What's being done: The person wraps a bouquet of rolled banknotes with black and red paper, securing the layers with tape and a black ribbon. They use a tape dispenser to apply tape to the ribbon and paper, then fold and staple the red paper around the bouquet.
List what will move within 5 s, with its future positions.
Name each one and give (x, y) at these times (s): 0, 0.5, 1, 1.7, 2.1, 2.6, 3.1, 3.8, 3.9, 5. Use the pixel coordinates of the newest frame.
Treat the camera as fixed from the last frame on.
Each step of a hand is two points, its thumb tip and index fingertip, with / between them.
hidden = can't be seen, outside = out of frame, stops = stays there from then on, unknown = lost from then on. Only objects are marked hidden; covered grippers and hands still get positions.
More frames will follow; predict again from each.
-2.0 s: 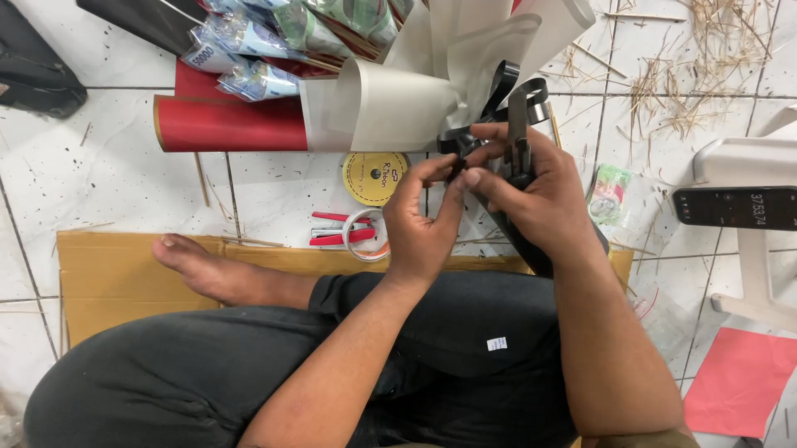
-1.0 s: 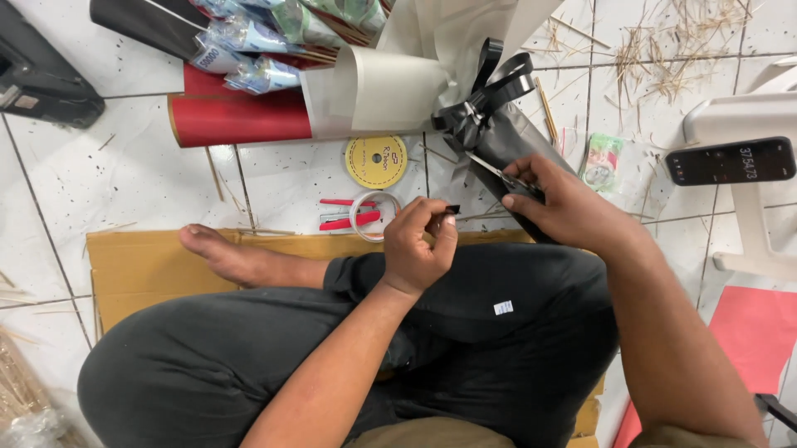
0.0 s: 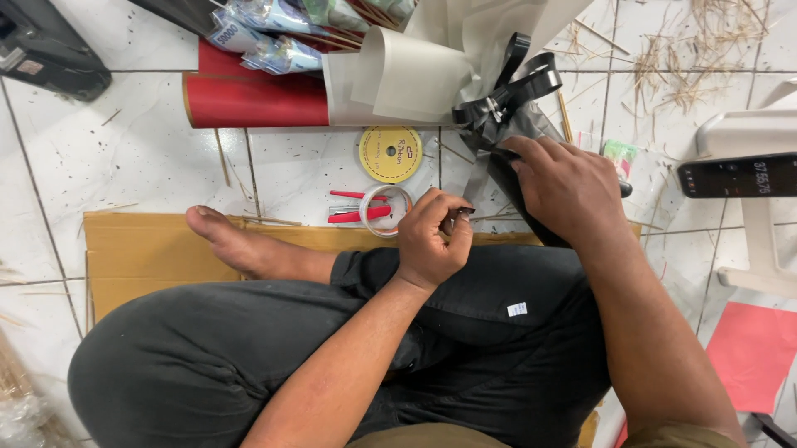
black utility knife: (554, 168) (584, 177) (580, 176) (627, 111) (657, 129) (608, 120) (629, 131) (669, 122) (664, 120) (570, 134)
left hand: (461, 215)/(470, 213) (431, 185)/(453, 182) (427, 174)/(444, 178) (479, 173)/(468, 159) (496, 184)/(509, 176) (483, 181)/(480, 174) (481, 198)/(481, 182) (480, 167)/(479, 182) (476, 170)/(474, 181) (482, 166)/(482, 176)
right hand: (517, 163)/(508, 143) (534, 192)/(580, 132) (516, 188)/(561, 122) (593, 99)/(603, 83) (628, 108)/(638, 96) (575, 115)/(598, 97) (596, 125)/(599, 120) (652, 110)/(658, 104) (663, 127)/(640, 106) (521, 139)/(502, 123)

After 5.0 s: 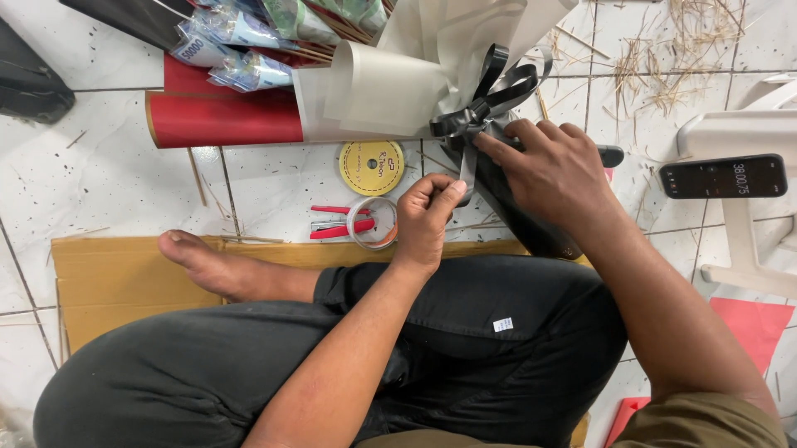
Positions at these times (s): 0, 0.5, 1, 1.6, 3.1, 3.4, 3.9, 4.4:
black utility knife: (548, 147) (545, 144) (537, 145) (551, 192) (541, 147) (538, 144) (534, 141) (537, 138)
left hand: (461, 181)/(461, 191) (421, 148)/(420, 166) (453, 198)/(424, 198) (432, 135)/(456, 119) (422, 187)/(442, 204) (426, 192)/(445, 207) (457, 122)/(449, 145) (424, 117)/(460, 109)
right hand: (499, 153)/(479, 136) (501, 147)/(489, 143) (501, 159)/(500, 132) (516, 199)/(523, 172) (504, 154)/(477, 133) (498, 152)/(472, 133) (508, 150)/(478, 140) (506, 148)/(488, 139)

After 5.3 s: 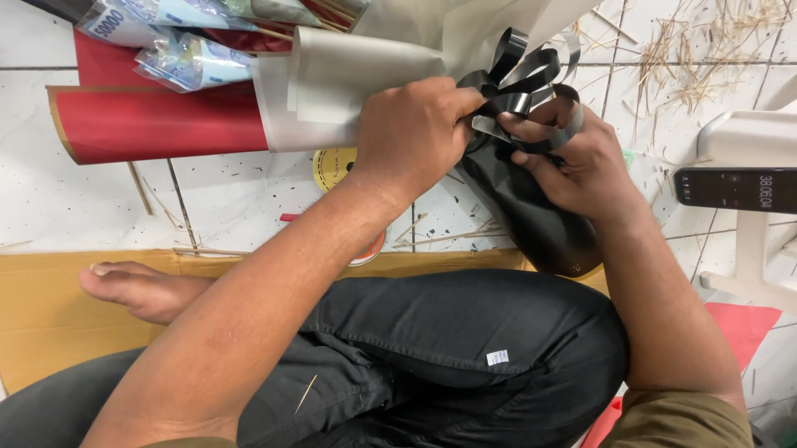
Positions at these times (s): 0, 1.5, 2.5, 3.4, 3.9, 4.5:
black utility knife: (548, 139) (552, 147) (580, 179) (554, 154) (549, 147) (555, 157)
left hand: (445, 122)/(469, 118) (445, 126)/(459, 133) (446, 121)/(457, 134) (438, 125)/(453, 136) (442, 126)/(466, 126) (450, 121)/(456, 134)
right hand: (514, 148)/(508, 121) (525, 148)/(507, 140) (549, 178)/(524, 173) (522, 156)/(510, 136) (521, 157)/(501, 135) (528, 157)/(505, 150)

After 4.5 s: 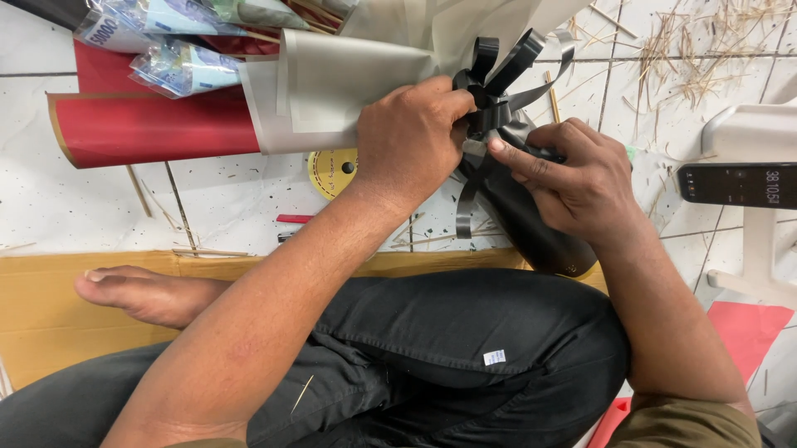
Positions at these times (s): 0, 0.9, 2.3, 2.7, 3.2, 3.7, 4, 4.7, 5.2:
black utility knife: (548, 156) (557, 184) (579, 248) (585, 252) (645, 249) (642, 164) (646, 144) (578, 124) (630, 120)
black ribbon bow: (483, 101) (485, 104) (484, 106) (484, 106) (486, 101) (484, 120) (484, 120) (480, 117) (527, 85)
left hand: (442, 120)/(448, 133) (442, 123)/(449, 131) (432, 127)/(447, 135) (435, 123)/(456, 128) (443, 128)/(460, 123) (432, 173)/(421, 166) (451, 219)/(449, 214) (477, 258)/(472, 242) (521, 130)/(529, 92)
right hand: (521, 156)/(496, 148) (551, 183)/(494, 183) (562, 257)/(512, 259) (525, 258)/(515, 270) (607, 261)/(707, 267) (609, 157)/(691, 102) (638, 141)/(681, 82) (539, 126)/(550, 90) (579, 121)/(592, 92)

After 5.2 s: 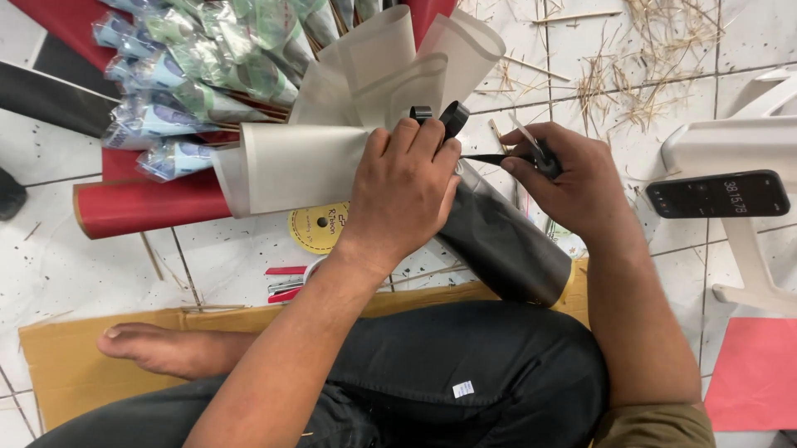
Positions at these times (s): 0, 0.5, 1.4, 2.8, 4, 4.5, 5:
black utility knife: (545, 159) (535, 171) (490, 143) (478, 150) (480, 150) (486, 152) (504, 151)
black ribbon bow: (442, 143) (444, 132) (439, 137) (423, 150) (432, 151) stops
left hand: (452, 177)/(449, 147) (439, 144)/(435, 150) (421, 164)/(431, 151) (415, 166)/(434, 138) (432, 167)/(414, 141) (424, 176)/(417, 149) (429, 165)/(420, 152)
right hand: (505, 164)/(508, 140) (517, 191)/(520, 159) (479, 167)/(452, 130) (469, 171)/(428, 143) (460, 168)/(438, 160) (471, 162)/(450, 164) (487, 168)/(473, 165)

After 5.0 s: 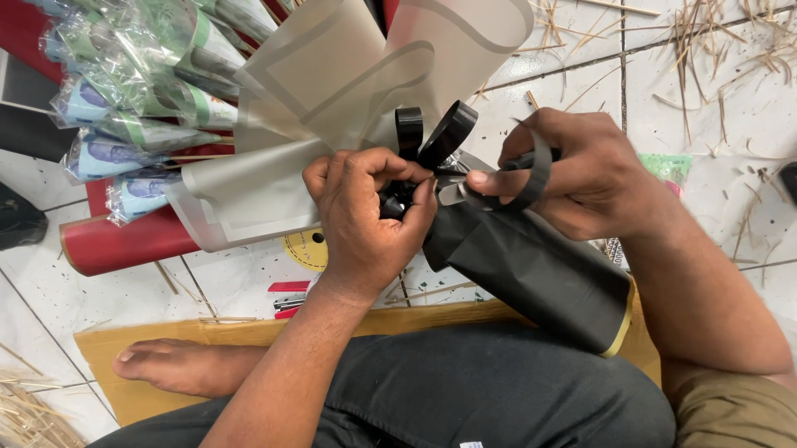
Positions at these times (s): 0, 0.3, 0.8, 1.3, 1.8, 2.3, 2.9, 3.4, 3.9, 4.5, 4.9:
black utility knife: (526, 162) (629, 143) (642, 114) (526, 129) (496, 169) (491, 151) (500, 158) (512, 177) (526, 194) (548, 221) (565, 240)
right hand: (500, 187)/(477, 186) (578, 175)/(567, 160) (597, 138)/(617, 71) (493, 154)/(460, 139) (482, 178)/(449, 163) (480, 160)/(428, 178) (492, 162)/(439, 192) (508, 180)/(445, 209) (517, 207)/(451, 229) (535, 252)/(470, 267) (508, 278)/(485, 282)

